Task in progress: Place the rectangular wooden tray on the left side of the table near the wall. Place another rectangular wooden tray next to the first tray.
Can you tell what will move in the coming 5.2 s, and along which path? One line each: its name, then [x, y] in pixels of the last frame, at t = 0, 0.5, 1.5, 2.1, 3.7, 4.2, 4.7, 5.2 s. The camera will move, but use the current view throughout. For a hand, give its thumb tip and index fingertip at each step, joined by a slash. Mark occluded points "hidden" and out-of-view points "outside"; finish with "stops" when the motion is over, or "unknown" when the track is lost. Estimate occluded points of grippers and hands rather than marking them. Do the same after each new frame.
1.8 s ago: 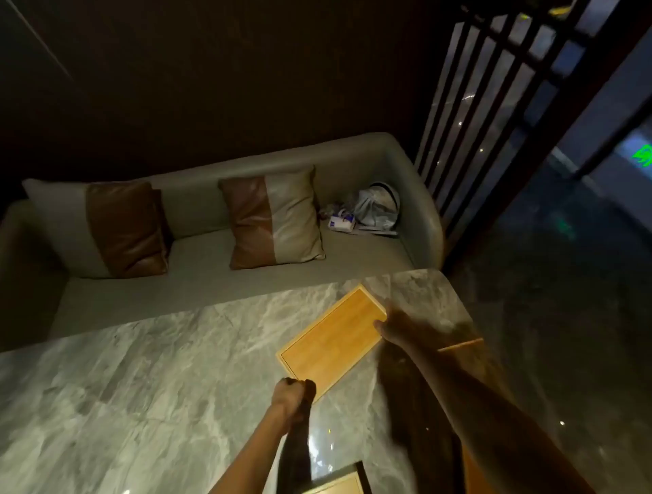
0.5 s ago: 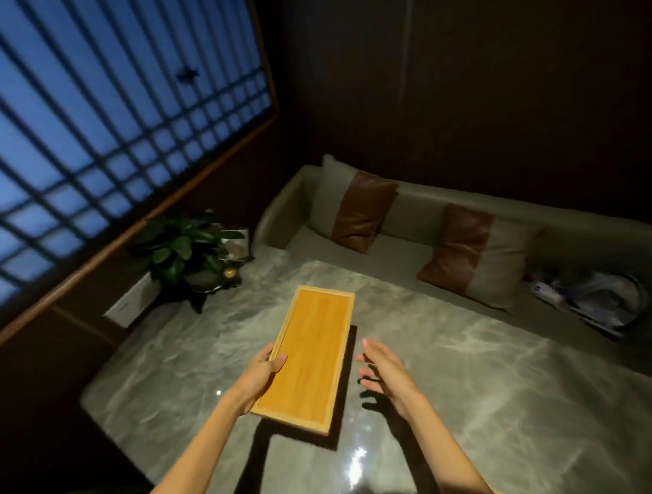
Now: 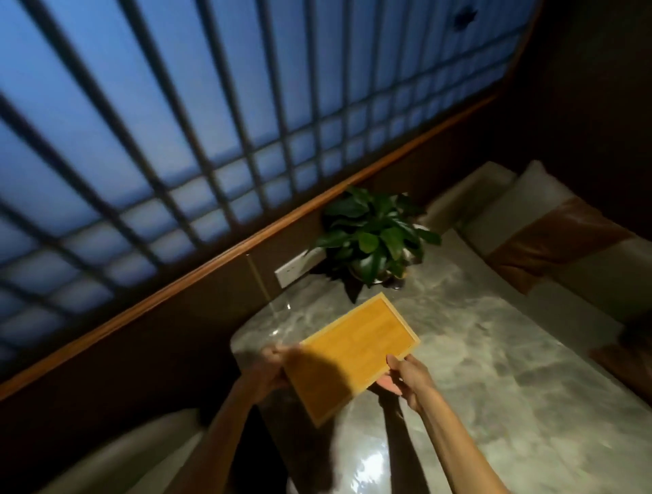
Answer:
rectangular wooden tray: [348, 356] [319, 342] [311, 299] [309, 298] hidden hidden hidden [310, 299]
rectangular wooden tray: outside outside outside [309, 329] outside outside outside outside
left hand: [302, 350]/[301, 353] [268, 356]/[265, 358] [277, 313]/[266, 306] [298, 337]/[290, 318] outside outside outside outside
right hand: [387, 361]/[385, 356] [345, 346]/[350, 340] [335, 301]/[340, 294] [318, 325]/[321, 305] unknown

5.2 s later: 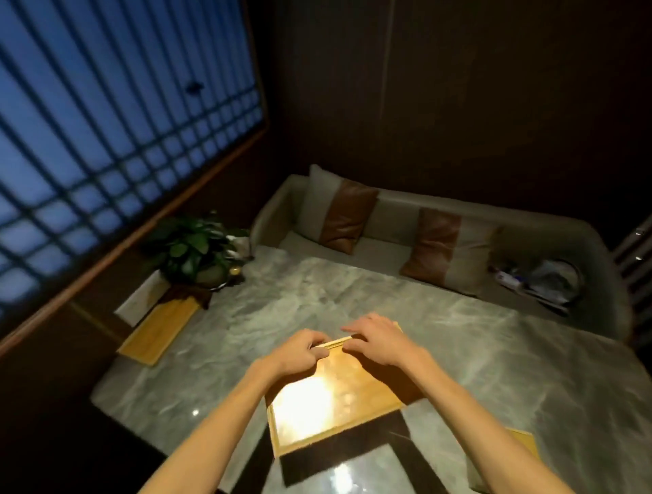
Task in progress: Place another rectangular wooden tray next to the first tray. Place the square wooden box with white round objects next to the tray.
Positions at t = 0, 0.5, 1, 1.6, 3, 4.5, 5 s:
rectangular wooden tray: [336, 392] [269, 348] [219, 339] [206, 345] [206, 334] stops
left hand: [329, 353]/[332, 356] [216, 351]/[189, 340] [179, 368]/[180, 376] [162, 372]/[159, 389] [170, 368]/[174, 347] [438, 431]/[439, 443] [491, 448]/[476, 441]
right hand: [344, 342]/[342, 335] [289, 340]/[284, 348] [233, 346]/[235, 347] [210, 355]/[217, 353] [194, 365]/[205, 349] outside [549, 468]/[545, 465]

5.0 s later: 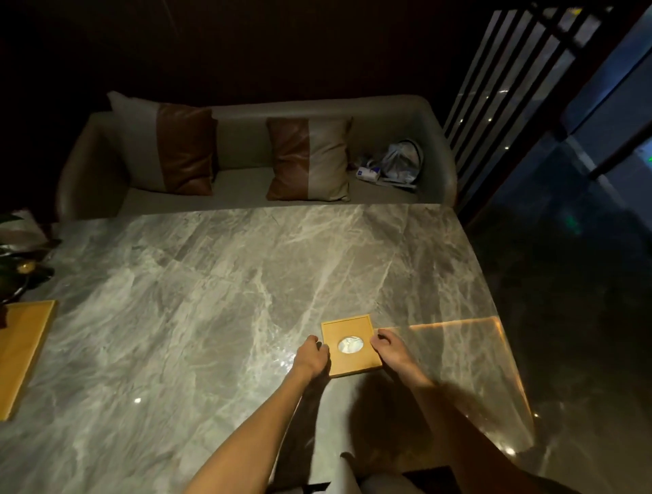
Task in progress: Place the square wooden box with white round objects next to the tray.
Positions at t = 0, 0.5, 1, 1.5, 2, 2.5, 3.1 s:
square wooden box with white oval center: [350, 345] [335, 342] [98, 365] outside outside outside outside
left hand: [326, 345]/[319, 342] [321, 360]/[315, 335] [98, 389]/[96, 375] outside outside outside outside
right hand: [373, 339]/[375, 336] [351, 344]/[349, 329] [132, 351]/[119, 332] outside outside outside outside

